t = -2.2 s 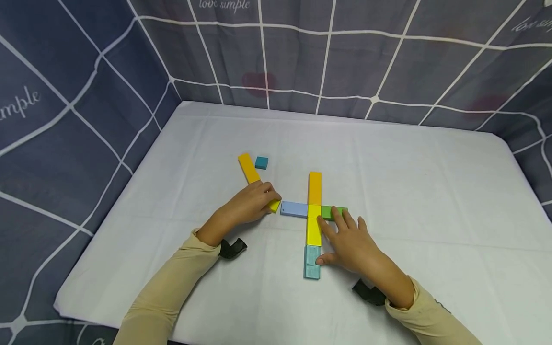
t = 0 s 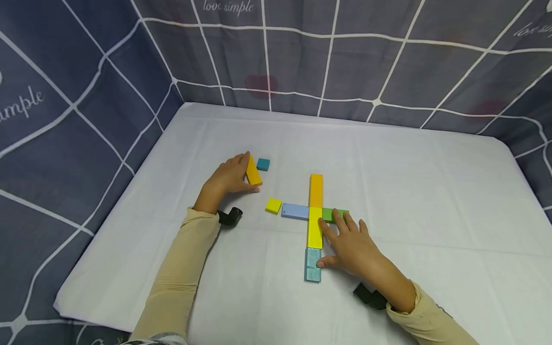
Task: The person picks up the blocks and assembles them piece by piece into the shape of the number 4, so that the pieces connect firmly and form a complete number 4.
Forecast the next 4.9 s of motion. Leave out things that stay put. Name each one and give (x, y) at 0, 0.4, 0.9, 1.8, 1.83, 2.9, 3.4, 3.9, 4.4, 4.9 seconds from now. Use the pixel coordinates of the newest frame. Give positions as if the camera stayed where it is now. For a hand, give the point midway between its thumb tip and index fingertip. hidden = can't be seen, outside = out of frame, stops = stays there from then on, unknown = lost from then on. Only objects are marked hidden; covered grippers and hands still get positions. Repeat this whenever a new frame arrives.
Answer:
long orange block: (253, 172) (252, 169) (264, 168) (279, 173) (279, 173) (279, 178) stops
left hand: (251, 171) (251, 168) (265, 173) (281, 180) (281, 181) stops

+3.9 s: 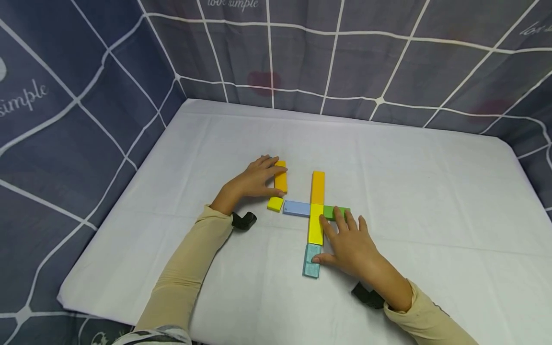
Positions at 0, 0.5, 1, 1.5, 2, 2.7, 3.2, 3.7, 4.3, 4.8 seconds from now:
small dark teal square block: (267, 160) (267, 160) (267, 160) (267, 160) (267, 160) (267, 160) (266, 162) (266, 162) (272, 161) (287, 152)

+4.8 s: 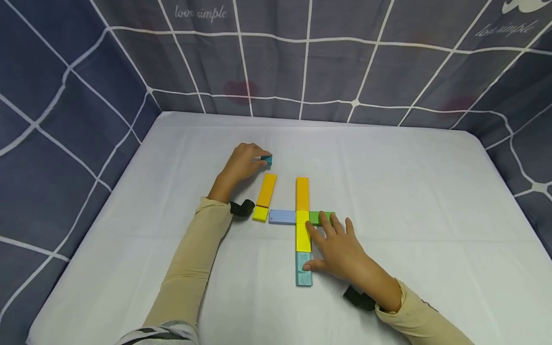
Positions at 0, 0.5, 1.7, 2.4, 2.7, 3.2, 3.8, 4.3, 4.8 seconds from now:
small dark teal square block: (267, 160) (272, 167) stops
left hand: (266, 160) (272, 165) (269, 166) (272, 169) (272, 170) (272, 170) (260, 192) (261, 206) (260, 205)

